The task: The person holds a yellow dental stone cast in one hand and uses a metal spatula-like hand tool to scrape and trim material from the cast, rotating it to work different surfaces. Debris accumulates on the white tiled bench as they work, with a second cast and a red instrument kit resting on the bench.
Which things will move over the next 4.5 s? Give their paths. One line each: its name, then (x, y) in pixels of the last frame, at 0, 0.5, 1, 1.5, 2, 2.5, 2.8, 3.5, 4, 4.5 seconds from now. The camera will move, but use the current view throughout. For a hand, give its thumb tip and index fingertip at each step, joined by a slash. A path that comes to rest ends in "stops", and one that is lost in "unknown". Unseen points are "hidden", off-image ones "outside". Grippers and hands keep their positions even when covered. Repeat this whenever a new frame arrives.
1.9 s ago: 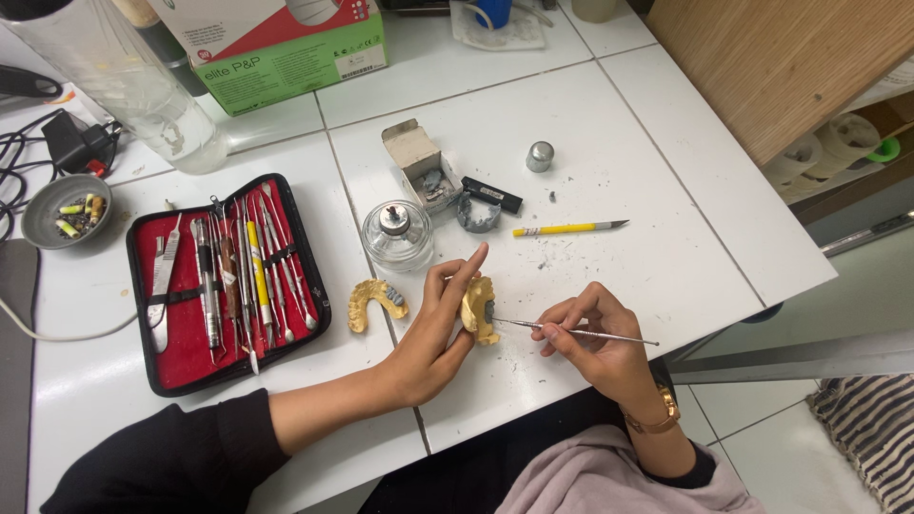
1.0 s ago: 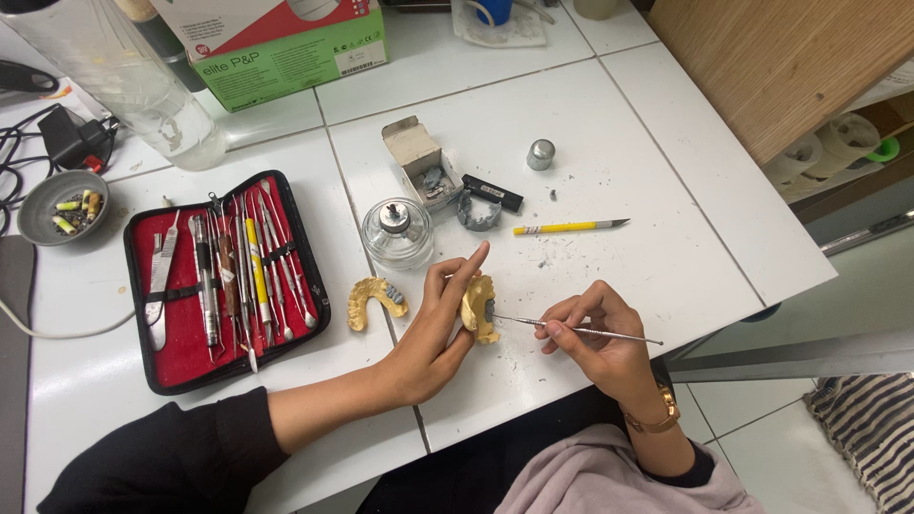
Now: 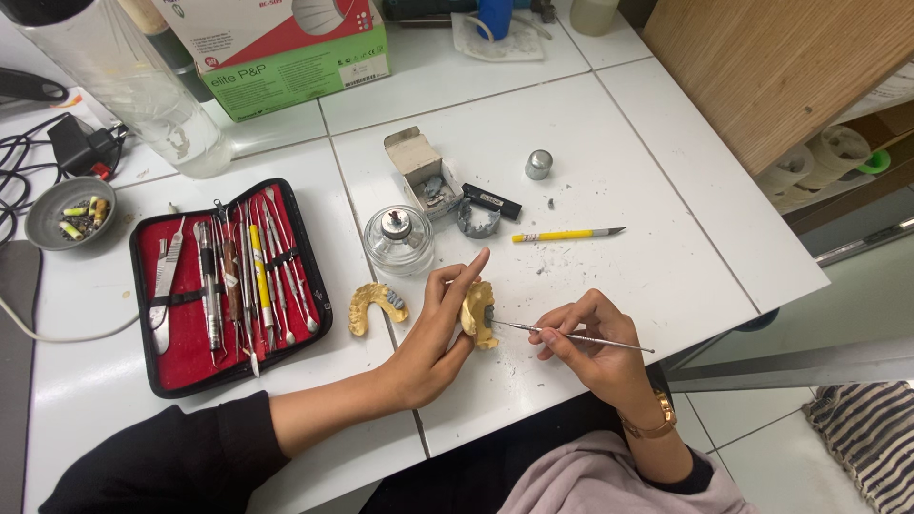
thin metal dental spatula: (573, 336) (570, 338) (571, 338) (573, 343) (572, 344) (573, 343) (571, 340) (574, 343) (586, 338) (603, 329)
right hand: (548, 331)/(565, 329) (547, 333)/(563, 330) (547, 334)/(565, 332) (548, 337)/(567, 335) (546, 337)/(564, 335) (546, 337)/(565, 335) (547, 336)/(565, 333) (549, 337)/(568, 335) (563, 332)/(585, 332) (579, 321)/(601, 323)

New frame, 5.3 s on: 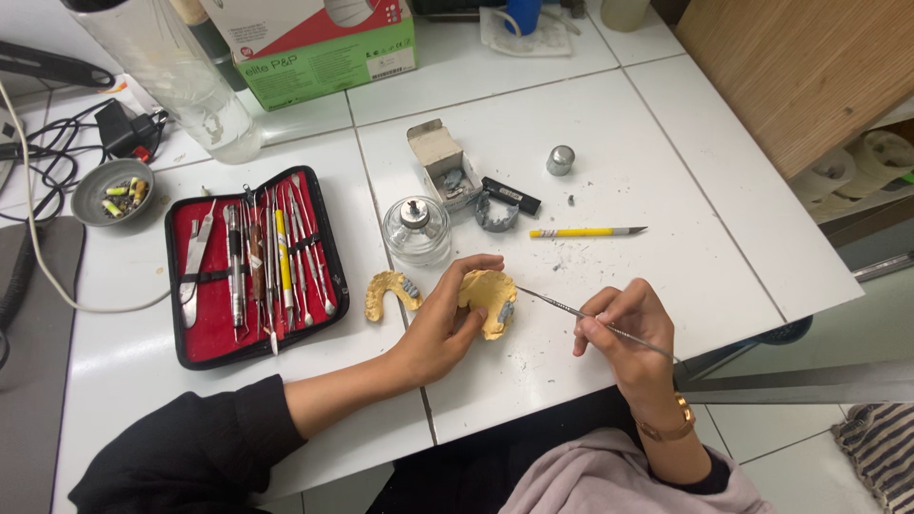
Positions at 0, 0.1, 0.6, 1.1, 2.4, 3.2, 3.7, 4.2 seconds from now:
thin metal dental spatula: (598, 323) (603, 325) (503, 260) (481, 229) stops
left hand: (481, 311)/(496, 262) (480, 312)/(498, 265) (475, 306)/(495, 270) (471, 311)/(490, 270) (461, 305)/(490, 268) stops
right hand: (590, 321)/(609, 317) (601, 328)/(613, 321) (505, 272)/(515, 255) (474, 234)/(497, 229) (470, 240)/(495, 242) stops

